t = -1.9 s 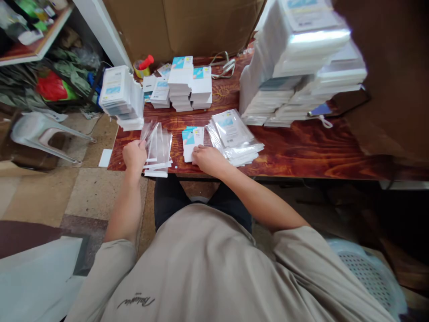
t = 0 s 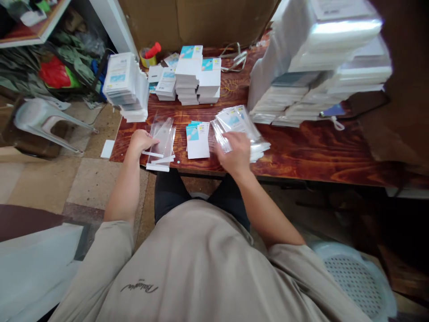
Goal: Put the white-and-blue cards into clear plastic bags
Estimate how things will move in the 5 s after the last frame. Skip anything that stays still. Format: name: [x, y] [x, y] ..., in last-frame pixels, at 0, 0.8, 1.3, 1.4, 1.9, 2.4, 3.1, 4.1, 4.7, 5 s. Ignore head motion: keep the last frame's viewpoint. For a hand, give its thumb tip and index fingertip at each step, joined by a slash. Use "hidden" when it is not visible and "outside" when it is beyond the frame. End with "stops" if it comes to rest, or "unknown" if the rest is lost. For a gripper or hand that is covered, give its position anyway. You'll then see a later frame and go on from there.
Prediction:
white-and-blue card: [198, 142] [197, 149] [199, 145] [200, 144] [186, 141] [232, 127] stops
clear plastic bag: [160, 139] [160, 121] [159, 122] [159, 122] [182, 138] [232, 128] stops
white-and-blue card: hidden hidden hidden hidden hidden [196, 144] [196, 140] [206, 149] [201, 150] [207, 150]
clear plastic bag: hidden hidden hidden hidden hidden [161, 144] [157, 136] [167, 131] [161, 134] [161, 135]
left hand: [157, 143]/[150, 141] [165, 124]/[165, 130] [171, 127]/[174, 134] [173, 129]/[175, 136] [193, 149]/[193, 147] [163, 144]/[150, 137] [147, 133]/[147, 134] [181, 135]/[180, 138] [179, 134]/[178, 140] [177, 134]/[177, 140]
right hand: [217, 144]/[220, 137] [213, 146]/[211, 152] [215, 146]/[212, 157] [215, 147]/[213, 160] [201, 161]/[205, 148] [244, 136]/[252, 132] [203, 150]/[201, 152] [221, 146]/[218, 152] [216, 149]/[214, 157] [222, 146]/[220, 156]

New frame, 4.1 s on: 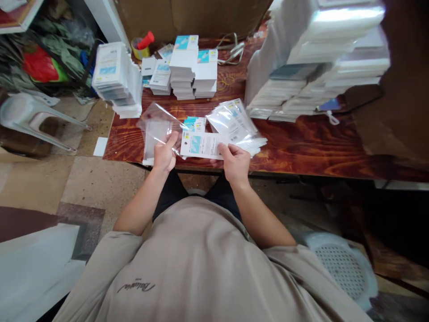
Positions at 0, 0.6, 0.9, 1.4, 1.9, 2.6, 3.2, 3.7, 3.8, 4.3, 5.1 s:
white-and-blue card: [203, 145] [198, 146] [205, 146] [185, 143] [192, 141] [236, 121] stops
clear plastic bag: [163, 126] [157, 130] [157, 131] [169, 137] [193, 140] [237, 122] stops
white-and-blue card: hidden hidden hidden hidden hidden [194, 140] [193, 141] [194, 129] [190, 124] [180, 149] [177, 132]
clear plastic bag: hidden hidden hidden hidden hidden [155, 136] [155, 135] [151, 130] [152, 130] [145, 128] [175, 130]
left hand: [178, 131]/[176, 134] [175, 130]/[174, 136] [173, 130]/[173, 136] [182, 138]/[179, 135] [200, 151]/[197, 148] [146, 136]/[145, 138] [143, 131]/[144, 131] [127, 123]/[131, 120] [129, 123]/[133, 121] [140, 123]/[147, 132] [184, 142]/[183, 140]
right hand: [218, 142]/[216, 148] [214, 145]/[212, 153] [220, 142]/[218, 152] [200, 156]/[200, 163] [209, 143]/[211, 133] [194, 158]/[196, 151] [198, 155]/[200, 157] [206, 132]/[201, 138] [202, 127]/[199, 129] [196, 145]/[197, 147] [192, 156]/[200, 146]

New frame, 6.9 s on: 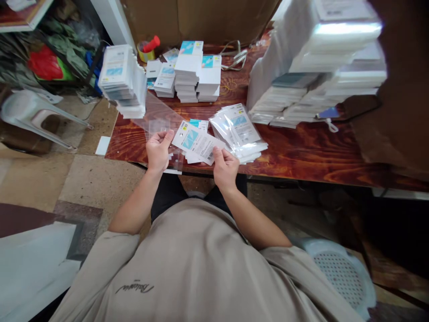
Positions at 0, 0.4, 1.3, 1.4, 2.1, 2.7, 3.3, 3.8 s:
white-and-blue card: [198, 142] [185, 142] [242, 124] [242, 124] [242, 124] [242, 124] [242, 124] hidden
clear plastic bag: [158, 119] [174, 130] [242, 126] [242, 126] [242, 126] [242, 126] [242, 126] hidden
white-and-blue card: hidden hidden [194, 145] [195, 144] [200, 148] [191, 143] [192, 136] [240, 123]
clear plastic bag: hidden hidden [161, 137] [162, 136] [159, 124] [165, 127] [193, 138] [241, 125]
left hand: [174, 128]/[169, 134] [189, 146]/[186, 143] [162, 142]/[158, 143] [160, 138]/[157, 139] [165, 128]/[158, 129] [179, 135]/[171, 136] [192, 147]/[186, 144] [161, 142]/[151, 138]
right hand: [213, 146]/[207, 154] [198, 161]/[201, 148] [196, 163]/[196, 156] [196, 161]/[197, 157] [212, 149]/[210, 146] [203, 152]/[200, 151] [211, 142]/[215, 134] [205, 153]/[207, 141]

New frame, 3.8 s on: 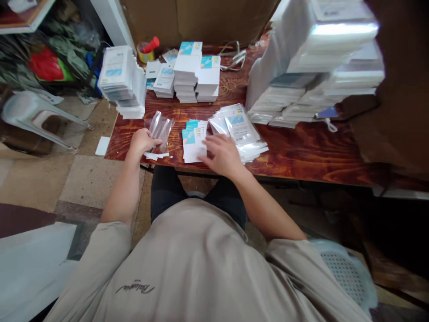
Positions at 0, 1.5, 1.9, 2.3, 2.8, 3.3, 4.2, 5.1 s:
white-and-blue card: [194, 146] [183, 143] [224, 121] [236, 123] [236, 123] [236, 123] [236, 123] hidden
clear plastic bag: [158, 133] [177, 134] [225, 123] [236, 125] [236, 125] [236, 125] [236, 125] hidden
white-and-blue card: hidden hidden [195, 146] [194, 146] [196, 140] [193, 149] [180, 136] [238, 125]
clear plastic bag: hidden hidden [158, 133] [157, 133] [158, 125] [162, 139] [180, 136] [239, 127]
left hand: [161, 143]/[151, 139] [188, 150]/[186, 147] [176, 141]/[169, 140] [161, 143]/[150, 136] [160, 132]/[157, 130] [171, 129]/[169, 135] [192, 153]/[192, 153] [158, 141]/[151, 137]
right hand: [204, 153]/[206, 142] [192, 166]/[199, 151] [232, 133]/[235, 128] [196, 159]/[198, 147] [203, 152]/[199, 152] [207, 148]/[207, 152] [186, 158]/[197, 151] [192, 162]/[193, 159]

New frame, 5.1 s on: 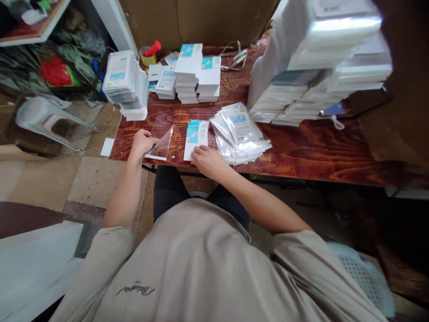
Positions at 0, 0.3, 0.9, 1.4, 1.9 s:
white-and-blue card: [196, 144] [198, 136] [198, 141] [180, 141] [233, 115]
clear plastic bag: [160, 142] [160, 133] [161, 127] [172, 134] [233, 117]
left hand: [160, 141]/[154, 137] [163, 133]/[161, 138] [177, 134]/[174, 138] [189, 145]/[186, 143] [199, 151]/[194, 146]
right hand: [193, 161]/[194, 158] [205, 148]/[201, 148] [211, 142]/[208, 149] [195, 158]/[202, 146] [238, 128]/[242, 124]

